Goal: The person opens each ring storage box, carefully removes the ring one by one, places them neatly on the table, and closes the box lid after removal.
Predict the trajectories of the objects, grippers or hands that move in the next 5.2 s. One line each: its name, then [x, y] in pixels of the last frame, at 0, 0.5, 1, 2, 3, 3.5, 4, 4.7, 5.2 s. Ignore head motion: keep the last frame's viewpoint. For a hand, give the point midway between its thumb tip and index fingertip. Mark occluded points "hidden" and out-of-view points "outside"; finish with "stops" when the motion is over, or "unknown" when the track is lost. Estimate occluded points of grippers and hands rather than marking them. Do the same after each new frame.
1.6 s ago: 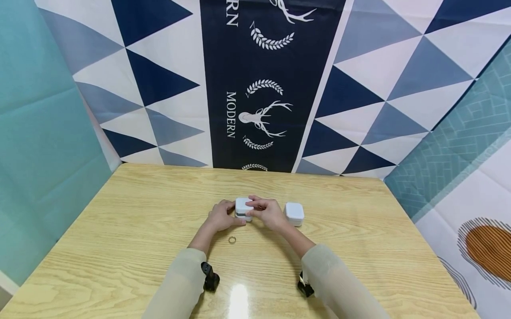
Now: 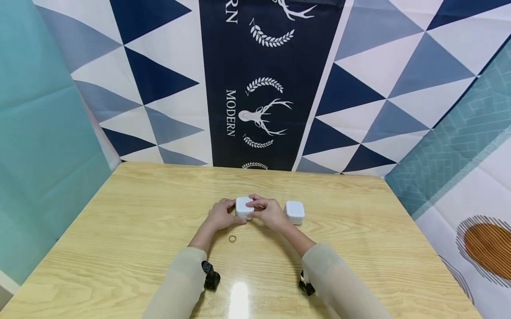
left hand: [250, 210] [250, 210] [251, 210] [251, 209] [252, 199] [269, 200] [281, 202] [292, 208] [295, 212]
right hand: [255, 210] [255, 209] [257, 207] [264, 204] [276, 196] [289, 190] [301, 191] [310, 197] [312, 200]

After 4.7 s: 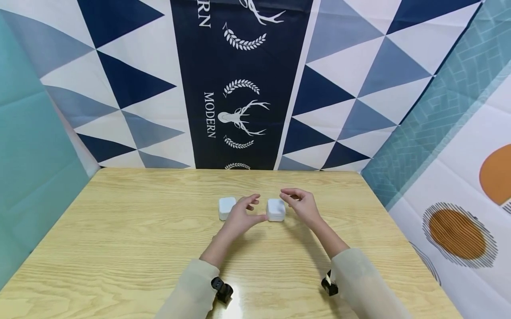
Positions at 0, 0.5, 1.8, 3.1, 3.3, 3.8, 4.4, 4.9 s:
right hand: [290, 193] [292, 196] [289, 206] [289, 207] stops

